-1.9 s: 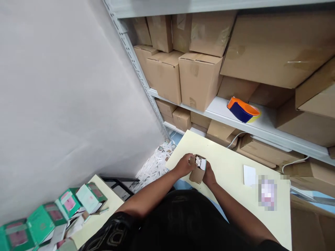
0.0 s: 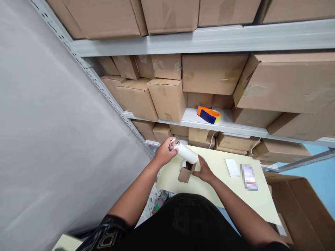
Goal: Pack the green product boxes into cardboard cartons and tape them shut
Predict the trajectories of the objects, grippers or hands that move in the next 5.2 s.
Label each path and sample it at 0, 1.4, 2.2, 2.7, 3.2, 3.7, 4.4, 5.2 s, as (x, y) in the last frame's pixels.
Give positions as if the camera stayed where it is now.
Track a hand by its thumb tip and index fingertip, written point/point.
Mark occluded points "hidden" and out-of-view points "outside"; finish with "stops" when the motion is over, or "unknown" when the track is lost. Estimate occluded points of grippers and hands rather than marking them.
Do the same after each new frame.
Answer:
green product box: (187, 169) (172, 173) (172, 173) (177, 168) (181, 168) (185, 168) (185, 165) (186, 162)
white bottle with shiny lid: (184, 151) (191, 151) (188, 160) (196, 159) (188, 152) (186, 162) hidden hidden
left hand: (177, 151)/(177, 140) (191, 148)/(191, 142) (192, 163)/(189, 148) (182, 157)/(179, 152) (179, 162)/(179, 165) (181, 164)/(181, 165) (180, 171)/(184, 163) (183, 162)/(185, 156)
right hand: (193, 171)/(198, 157) (198, 162)/(195, 157) (199, 158)/(199, 146) (200, 150)/(206, 142) (191, 148)/(197, 141) (186, 166)/(186, 157) (192, 173)/(187, 163) (189, 165)/(190, 156)

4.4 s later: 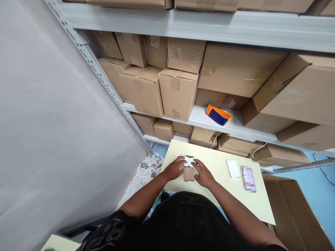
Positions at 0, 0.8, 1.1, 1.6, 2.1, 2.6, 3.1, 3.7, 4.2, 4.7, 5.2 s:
green product box: (189, 166) (190, 163) (190, 163) (190, 165) (181, 145) stops
orange and blue tape dispenser: (219, 115) (219, 115) (219, 115) (219, 115) (219, 115) (219, 115) (222, 118) (213, 177) (213, 180) hidden hidden
left hand: (183, 171)/(188, 163) (188, 162)/(189, 156) (187, 160)/(189, 158) (184, 159)/(185, 158) (181, 146)/(180, 140) (172, 148)/(171, 144) (164, 172)/(166, 170) (177, 191)/(178, 186) (181, 225)/(181, 215) unknown
right hand: (195, 174)/(191, 163) (193, 165)/(194, 156) (193, 165)/(193, 157) (193, 166)/(194, 159) (180, 149)/(183, 142) (205, 138)/(206, 134) (222, 127)/(226, 124) (217, 186)/(215, 182) (213, 185)/(213, 186) unknown

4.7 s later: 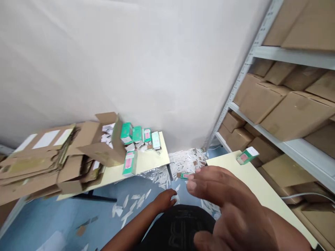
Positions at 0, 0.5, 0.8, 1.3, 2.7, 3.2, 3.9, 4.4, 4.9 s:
cardboard carton with white labels: (26, 166) (26, 166) (26, 166) (26, 166) outside (33, 159) (171, 142) (211, 151) (235, 157)
right hand: (197, 233)/(194, 204) (78, 221)/(49, 192) (138, 181)/(138, 169) (124, 165)/(121, 163) (83, 182)/(93, 179) (67, 174)/(73, 175) (205, 153)/(206, 149) (234, 168)/(239, 167) unknown

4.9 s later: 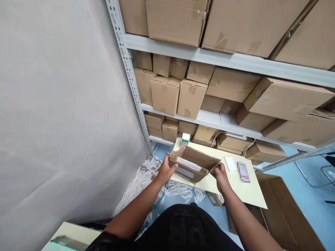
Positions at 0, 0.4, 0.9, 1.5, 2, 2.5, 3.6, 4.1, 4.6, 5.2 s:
orange and blue tape dispenser: (222, 174) (222, 174) (222, 174) (222, 174) (217, 173) (226, 173) (207, 164) (205, 166) stops
cardboard carton with white labels: (193, 164) (200, 165) (199, 164) (196, 163) (198, 165) (197, 165) (197, 170) (197, 170) (197, 170) (198, 173)
left hand: (177, 165)/(174, 158) (186, 158)/(184, 156) (185, 164)/(185, 151) (185, 158)/(187, 158) (186, 161)/(190, 157) (189, 163)/(194, 159) (201, 151)/(201, 156) (198, 155)/(197, 158) (180, 152)/(180, 155) (186, 161)/(185, 160)

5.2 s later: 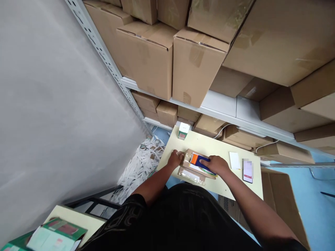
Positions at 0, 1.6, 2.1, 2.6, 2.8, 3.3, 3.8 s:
orange and blue tape dispenser: (202, 163) (228, 174) (226, 183) (228, 171) stops
cardboard carton with white labels: (193, 169) (200, 167) (200, 166) (198, 170) (200, 168) (199, 170) (200, 163)
left hand: (181, 155)/(181, 153) (190, 154)/(192, 148) (189, 154)/(188, 145) (185, 162)/(185, 153) (184, 173)/(184, 159) (188, 159)/(187, 158) (184, 158)/(184, 160)
right hand: (200, 161)/(207, 164) (227, 171)/(232, 175) (228, 177)/(227, 183) (222, 170)/(217, 171) (224, 172)/(215, 171) unknown

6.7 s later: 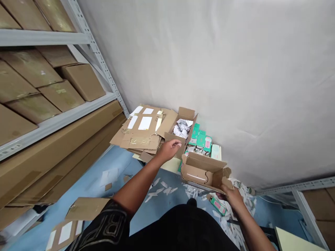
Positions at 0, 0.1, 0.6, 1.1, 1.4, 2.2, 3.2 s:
cardboard carton with white labels: (205, 174) (198, 170) (188, 160) (182, 157) (180, 156) (203, 172) outside
crumpled white packing paper: hidden hidden (188, 124) (188, 122) (182, 118) (204, 169) outside
left hand: (180, 146)/(182, 145) (183, 137)/(184, 137) (188, 126)/(187, 122) (186, 121)/(188, 121) (177, 118)/(180, 118) (198, 161)/(205, 160) outside/(323, 250)
right hand: (220, 187)/(220, 188) (212, 179)/(213, 180) (201, 166)/(202, 166) (194, 166)/(195, 169) (192, 165)/(193, 168) (213, 191)/(213, 194) outside

